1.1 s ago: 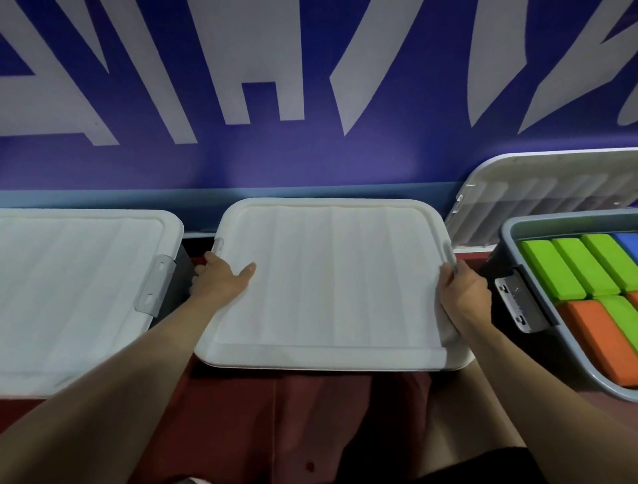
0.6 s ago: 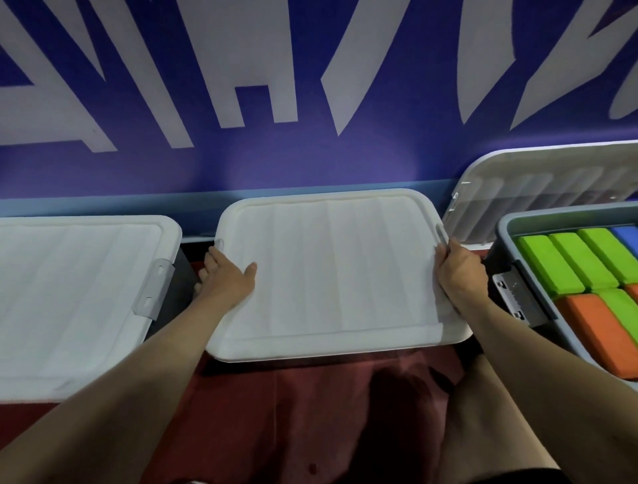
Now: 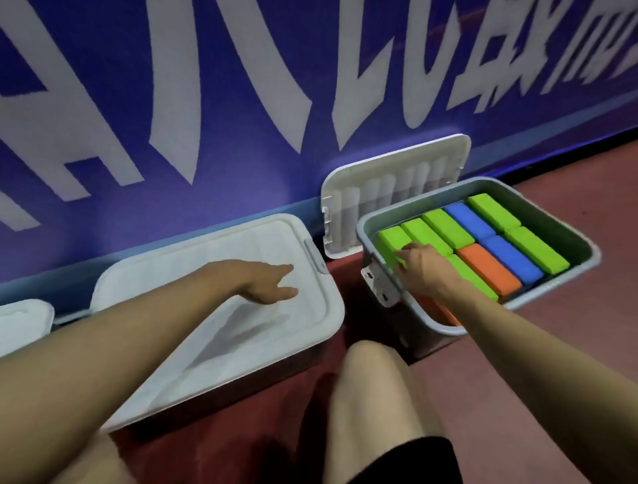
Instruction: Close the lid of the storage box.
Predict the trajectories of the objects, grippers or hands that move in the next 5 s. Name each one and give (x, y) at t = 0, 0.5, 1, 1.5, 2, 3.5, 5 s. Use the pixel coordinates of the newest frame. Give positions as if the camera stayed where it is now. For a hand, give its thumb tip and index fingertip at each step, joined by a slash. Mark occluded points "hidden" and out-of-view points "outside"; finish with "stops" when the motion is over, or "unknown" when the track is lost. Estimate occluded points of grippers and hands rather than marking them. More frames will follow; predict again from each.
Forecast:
white plastic box lid: (395, 190) (395, 190) (395, 190) (395, 190) (395, 190) (453, 251) (456, 264)
left hand: (296, 288)/(292, 261) (403, 250)/(407, 235) (432, 250)/(434, 230) (426, 251)/(426, 237) (437, 242)/(435, 218) (402, 268)/(385, 288) (390, 261)/(377, 274)
right hand: (397, 267)/(402, 264) (465, 274)/(488, 256) (485, 214)/(501, 208) (472, 218)/(490, 207) (472, 219)/(487, 210) (566, 254)/(547, 244) (527, 212)/(536, 216)

